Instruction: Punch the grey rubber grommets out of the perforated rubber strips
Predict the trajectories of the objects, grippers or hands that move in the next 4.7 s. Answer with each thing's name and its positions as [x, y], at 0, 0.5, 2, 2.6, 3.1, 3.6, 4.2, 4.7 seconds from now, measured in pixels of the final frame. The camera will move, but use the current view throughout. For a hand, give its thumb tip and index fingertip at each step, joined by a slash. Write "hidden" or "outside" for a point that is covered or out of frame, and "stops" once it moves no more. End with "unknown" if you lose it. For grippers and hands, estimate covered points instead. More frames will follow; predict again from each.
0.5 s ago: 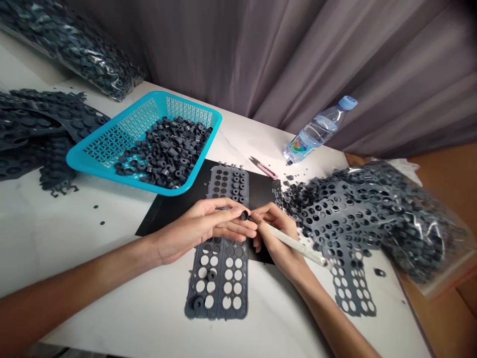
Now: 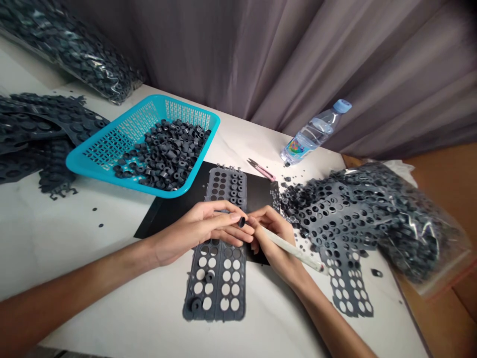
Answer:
grey rubber grommet: hidden hidden [235, 222] [235, 222] hidden hidden [238, 224] [248, 219]
left hand: [245, 214]/[249, 220] [228, 200]/[231, 191] [233, 232]/[241, 222] [233, 233]/[239, 222] [232, 224]/[240, 220] [234, 203]/[237, 206] [241, 212]/[252, 223] [243, 212]/[245, 214]
right hand: [251, 218]/[251, 225] [250, 221]/[248, 226] [250, 229]/[250, 232] [249, 228]/[248, 231] [246, 228]/[247, 233] [243, 228]/[250, 235] [253, 216]/[253, 223] [252, 215]/[253, 223]

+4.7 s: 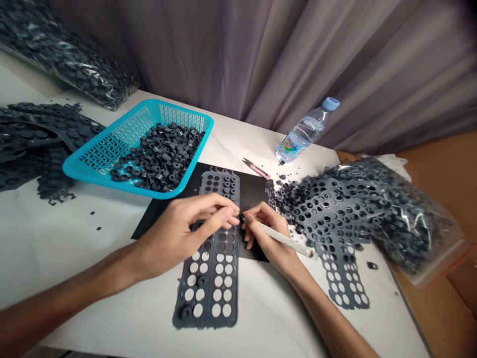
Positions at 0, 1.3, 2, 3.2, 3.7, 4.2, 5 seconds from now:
white pen-shaped craft knife: [279, 236] [273, 245] [269, 250] [275, 243] stops
left hand: [234, 210]/[238, 212] [226, 232]/[228, 219] [221, 223]/[227, 223] [233, 215]/[240, 226] [173, 157]/[180, 150] [232, 228]/[232, 211] [232, 237]/[231, 215]
right hand: [246, 213]/[248, 221] [236, 227]/[235, 229] [234, 227]/[236, 234] [241, 216]/[240, 221] stops

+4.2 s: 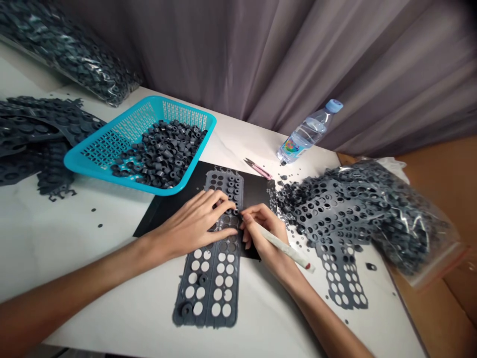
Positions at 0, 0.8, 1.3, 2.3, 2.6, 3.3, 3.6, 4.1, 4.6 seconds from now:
white pen-shaped craft knife: [277, 243] [278, 243] [276, 246] [272, 252] [271, 253] [271, 254] [271, 253] [272, 253] [270, 257]
right hand: [246, 213]/[244, 217] [245, 215]/[243, 219] [243, 218]/[242, 222] [239, 222]/[238, 225] [240, 222]/[237, 224] stops

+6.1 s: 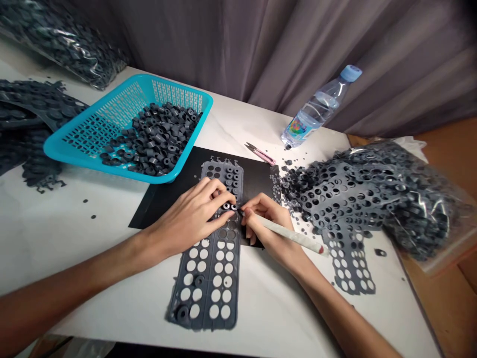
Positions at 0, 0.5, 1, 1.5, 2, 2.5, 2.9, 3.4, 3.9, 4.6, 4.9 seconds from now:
white pen-shaped craft knife: [287, 233] [285, 235] [290, 229] [283, 230] [282, 230] [277, 230] [279, 231] [277, 230] [277, 234] [282, 227] [282, 227]
grey rubber grommet: [233, 207] [235, 206] [236, 206] [176, 134] hidden hidden hidden hidden hidden hidden hidden
left hand: [231, 212]/[234, 204] [231, 178]/[232, 180] [236, 197]/[246, 202] [169, 142]/[182, 124] [225, 209]/[236, 203] [229, 212]/[233, 206] [227, 207]/[237, 203] [227, 211]/[234, 204] [218, 173]/[218, 177] [231, 197]/[243, 202] [232, 197]/[249, 202]
right hand: [246, 215]/[248, 216] [245, 216]/[247, 218] [252, 202]/[253, 207] [246, 203]/[246, 206] [242, 209]/[241, 212] [240, 208]/[238, 212] [239, 208]/[238, 213] [238, 209]/[238, 213] [237, 210]/[239, 216] [248, 199]/[247, 205] [246, 199]/[247, 206]

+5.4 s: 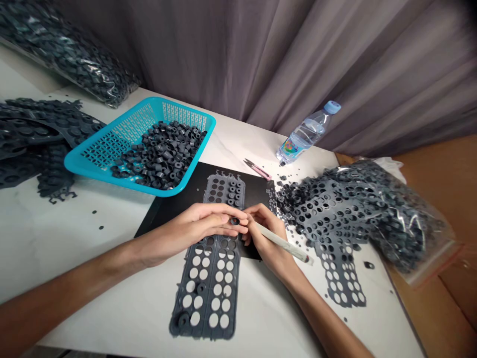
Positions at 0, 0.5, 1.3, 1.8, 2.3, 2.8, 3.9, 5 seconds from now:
left hand: [234, 215]/[252, 220] [184, 159]/[191, 150] [232, 239]/[233, 207] [234, 225]/[236, 213] [235, 221]/[239, 215] [231, 189]/[230, 190] [234, 203]/[242, 209] [229, 223]/[233, 215]

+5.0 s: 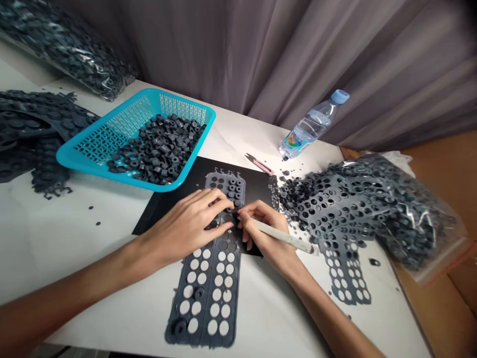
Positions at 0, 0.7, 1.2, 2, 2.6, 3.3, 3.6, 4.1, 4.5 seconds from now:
white pen-shaped craft knife: [279, 234] [274, 235] [276, 234] [278, 234] [276, 234] [275, 233] [275, 234] [272, 242] [278, 232]
left hand: [230, 220]/[234, 211] [227, 219]/[231, 209] [227, 207]/[233, 206] [230, 204]/[230, 207] [226, 215]/[234, 210] [226, 216]/[237, 211] [223, 214]/[236, 211] [228, 209]/[233, 213] [226, 212]/[233, 209]

